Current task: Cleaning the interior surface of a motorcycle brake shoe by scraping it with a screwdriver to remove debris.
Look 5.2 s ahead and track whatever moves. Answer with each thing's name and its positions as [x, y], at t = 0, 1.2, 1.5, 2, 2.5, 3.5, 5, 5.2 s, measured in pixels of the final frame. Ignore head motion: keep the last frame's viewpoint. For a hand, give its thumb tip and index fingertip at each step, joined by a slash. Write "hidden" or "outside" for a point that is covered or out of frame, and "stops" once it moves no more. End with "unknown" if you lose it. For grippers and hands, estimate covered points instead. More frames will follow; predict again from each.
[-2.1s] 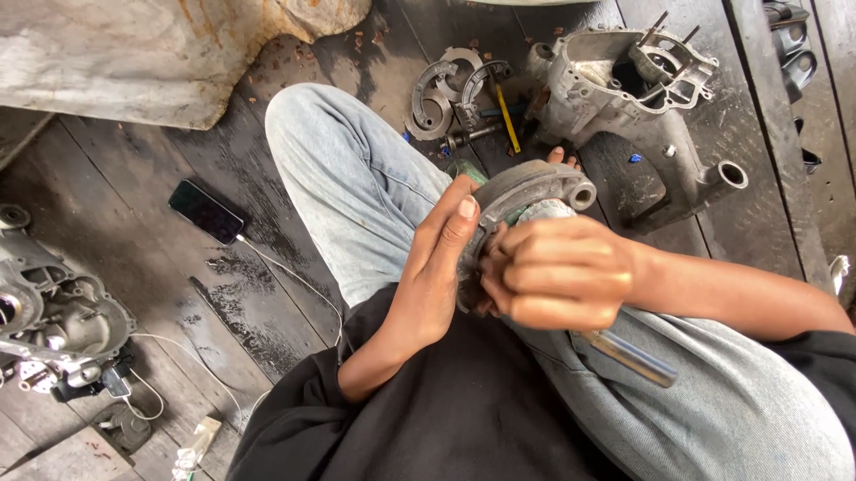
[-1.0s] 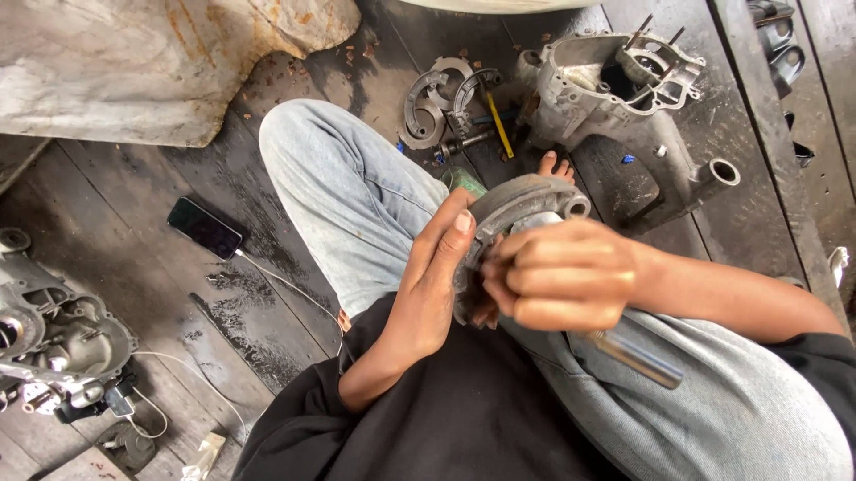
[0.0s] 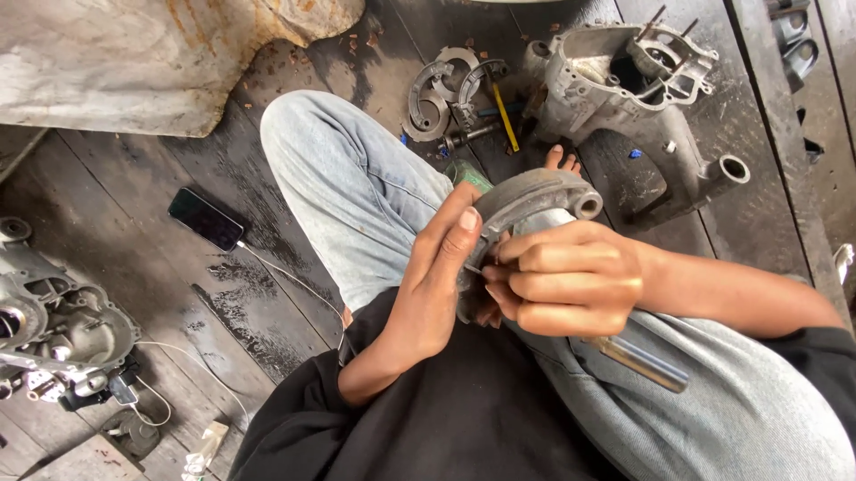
curved gray metal brake shoe: [494, 210] [485, 212] [484, 210] [480, 203] stops
screwdriver with translucent blue handle: [609, 346] [619, 331] [619, 329] [623, 322] [625, 319] [611, 314] [619, 316] [628, 308]
left hand: [473, 216]/[504, 204] [460, 216]/[498, 230] [459, 212]/[495, 232] [450, 208]/[494, 210] [452, 212]/[489, 217] [447, 209]/[487, 217] [443, 211]/[492, 197] [449, 214]/[490, 200]
right hand: [487, 285]/[525, 300] [489, 268]/[533, 292] [496, 248]/[541, 284] [495, 251]/[539, 280] [497, 262]/[538, 284] [483, 261]/[520, 281] [495, 250]/[531, 278] [500, 232]/[542, 264]

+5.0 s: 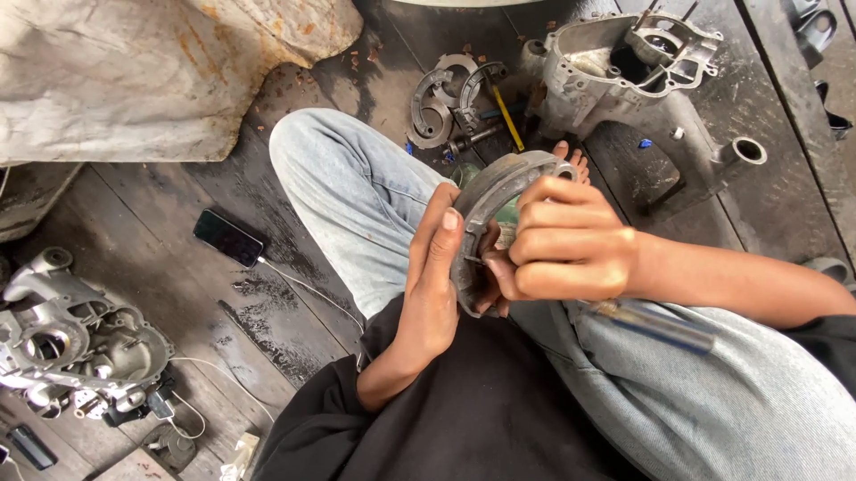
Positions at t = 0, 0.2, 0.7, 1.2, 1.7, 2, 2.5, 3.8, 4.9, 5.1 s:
screwdriver with translucent blue handle: [618, 311] [625, 302] [608, 316] [622, 319] [632, 367] [626, 366] [630, 355] [594, 353] [608, 348] [613, 346]
left hand: [439, 214]/[488, 197] [444, 217]/[486, 200] [445, 210]/[474, 216] [446, 212]/[486, 219] [449, 242]/[486, 233] [454, 231]/[488, 230] [456, 222]/[493, 226] [438, 215]/[481, 220] [446, 227]/[458, 192] [450, 215]/[482, 219]
right hand: [489, 250]/[529, 276] [493, 233]/[539, 262] [470, 268]/[505, 282] [488, 255]/[531, 277] [480, 301]/[528, 328] [474, 295]/[526, 320] [489, 251]/[545, 299] [491, 232]/[531, 286] [474, 281]/[524, 308] [479, 265]/[533, 302]

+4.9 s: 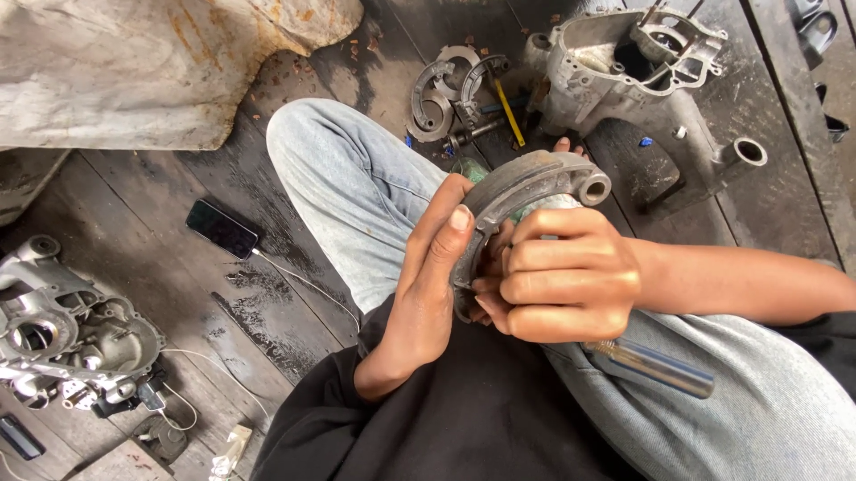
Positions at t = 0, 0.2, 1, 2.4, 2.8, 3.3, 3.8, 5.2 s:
screwdriver with translucent blue handle: [618, 350] [624, 348] [620, 334] [620, 328] [619, 323] [620, 317] [621, 331] [623, 303]
left hand: [454, 224]/[464, 188] [460, 211]/[491, 216] [466, 215]/[497, 197] [465, 217]/[486, 188] [461, 212]/[492, 216] [458, 215]/[468, 185] [454, 212]/[488, 219] [457, 216]/[473, 184]
right hand: [482, 279]/[533, 308] [488, 263]/[542, 301] [472, 280]/[516, 302] [472, 280]/[512, 301] [466, 279]/[506, 302] [470, 270]/[510, 289] stops

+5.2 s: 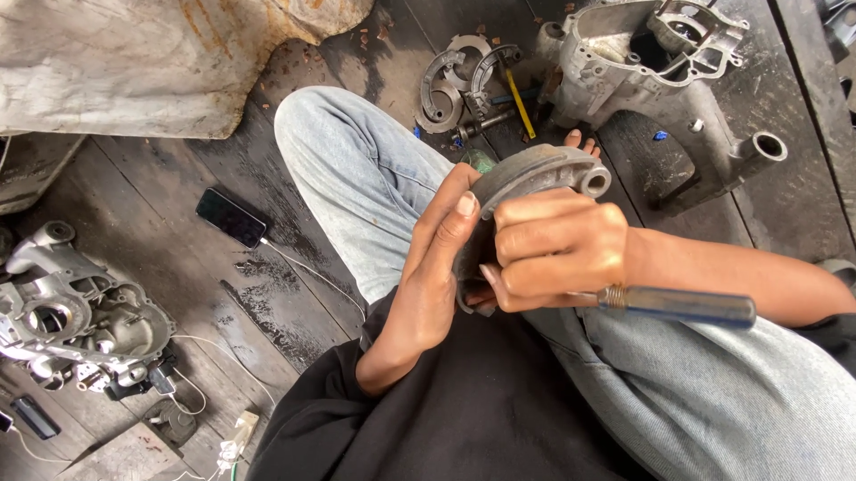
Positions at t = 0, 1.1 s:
left hand: [462, 207]/[479, 176] [449, 195]/[488, 207]
right hand: [481, 260]/[515, 286] [466, 249]/[508, 273]

